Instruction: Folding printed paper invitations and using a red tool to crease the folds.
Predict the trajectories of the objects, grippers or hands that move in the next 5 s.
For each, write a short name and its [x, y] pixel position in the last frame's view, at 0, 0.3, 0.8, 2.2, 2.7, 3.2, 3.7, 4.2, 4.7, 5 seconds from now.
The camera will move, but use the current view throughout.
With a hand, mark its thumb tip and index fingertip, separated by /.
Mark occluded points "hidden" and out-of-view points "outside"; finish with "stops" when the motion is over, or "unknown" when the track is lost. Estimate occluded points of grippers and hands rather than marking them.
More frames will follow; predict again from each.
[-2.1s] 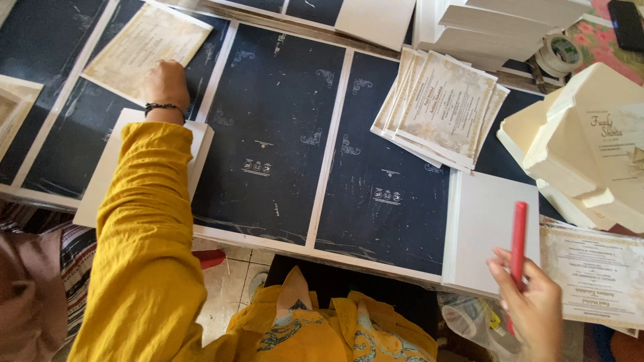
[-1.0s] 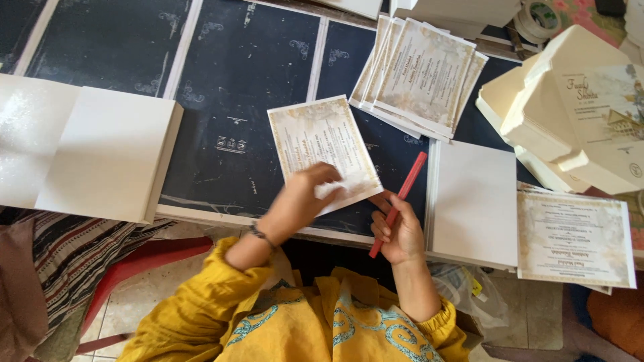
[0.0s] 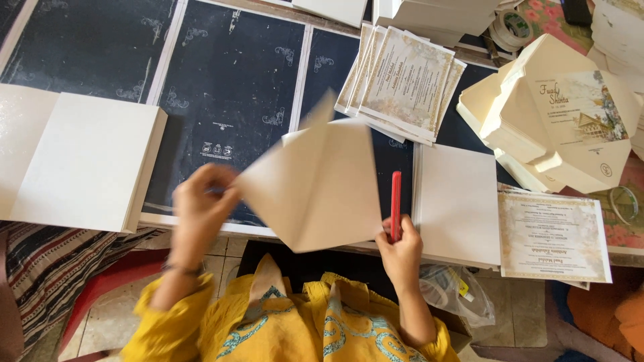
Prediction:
red creasing stick: [395, 209] [376, 224] [511, 209] [412, 207] [396, 199] [388, 189] [381, 189] [379, 189] [378, 195] [370, 192]
printed folded invitation: [317, 186] [299, 184] [301, 183] [296, 185] [297, 185] [298, 181] [298, 181] [299, 181] [330, 184] [328, 183]
white insert card: [459, 203] [459, 203] [458, 203] [357, 185] [342, 187] [340, 187] [340, 186] [340, 186] hidden hidden
left hand: [240, 190]/[237, 184] [202, 234]/[195, 238] [217, 212]/[210, 216] [300, 221]/[298, 209] [292, 226]/[292, 211] [294, 227]/[296, 206] [294, 225]/[296, 210] [251, 263]/[250, 234] [334, 220]/[330, 186] [342, 248]/[347, 209]
right hand: [382, 236]/[384, 225] [377, 247]/[382, 241] [476, 223]/[498, 228] [385, 220]/[399, 206] [376, 213]/[387, 198] [370, 215]/[383, 206] [370, 216]/[381, 208] [370, 218]/[382, 211] [363, 217]/[374, 221] [376, 209]/[378, 203]

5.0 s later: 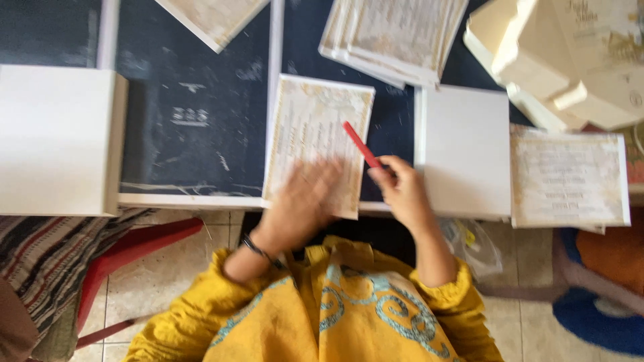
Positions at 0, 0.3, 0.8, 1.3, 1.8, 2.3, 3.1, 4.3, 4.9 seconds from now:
red creasing stick: [366, 151] [326, 161] [282, 112] [325, 99] [343, 108] [392, 190] [415, 149] [369, 173] [372, 184]
printed folded invitation: [319, 146] [320, 149] [319, 150] [317, 149] [319, 153] [335, 156] [414, 25] stops
printed folded invitation: hidden outside outside outside outside outside [93, 69] [291, 133] [274, 188]
left hand: [339, 214]/[341, 173] [350, 255]/[361, 223] [343, 246]/[361, 221] [307, 212]/[319, 191] [279, 194]/[267, 171] [292, 190]/[291, 173] [165, 136]/[155, 125] [326, 160]/[318, 155] [338, 196]/[331, 189]
right hand: [374, 169]/[377, 162] [346, 174]/[342, 172] [304, 123]/[289, 111] [341, 113]/[316, 98] [359, 134]/[352, 121] [367, 200]/[375, 185] [393, 154]/[396, 138] [351, 171]/[343, 168] [342, 189]/[342, 184]

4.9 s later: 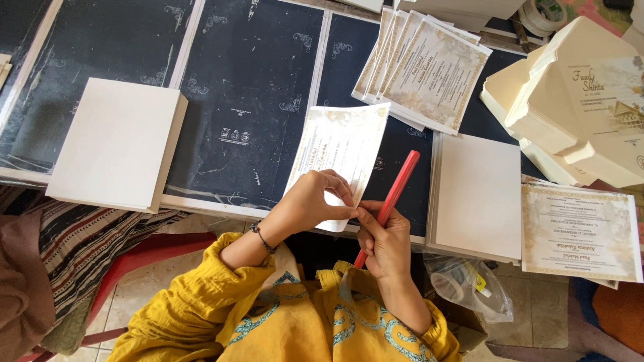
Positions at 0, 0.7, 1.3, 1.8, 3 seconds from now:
red creasing stick: [387, 208] [394, 189] [452, 187] [553, 200] [410, 191]
printed folded invitation: [337, 161] [341, 163] [312, 173] [310, 168] [291, 162]
white insert card: [479, 196] [479, 196] [479, 196] [494, 195] [353, 172]
left hand: [356, 213]/[350, 206] [320, 189]/[318, 183] [215, 202]/[210, 200] [243, 182]/[240, 178] [302, 218]/[303, 202]
right hand: [359, 209]/[360, 205] [379, 218]/[380, 210] [440, 212]/[452, 211] [509, 219]/[550, 231] [384, 198]/[398, 193]

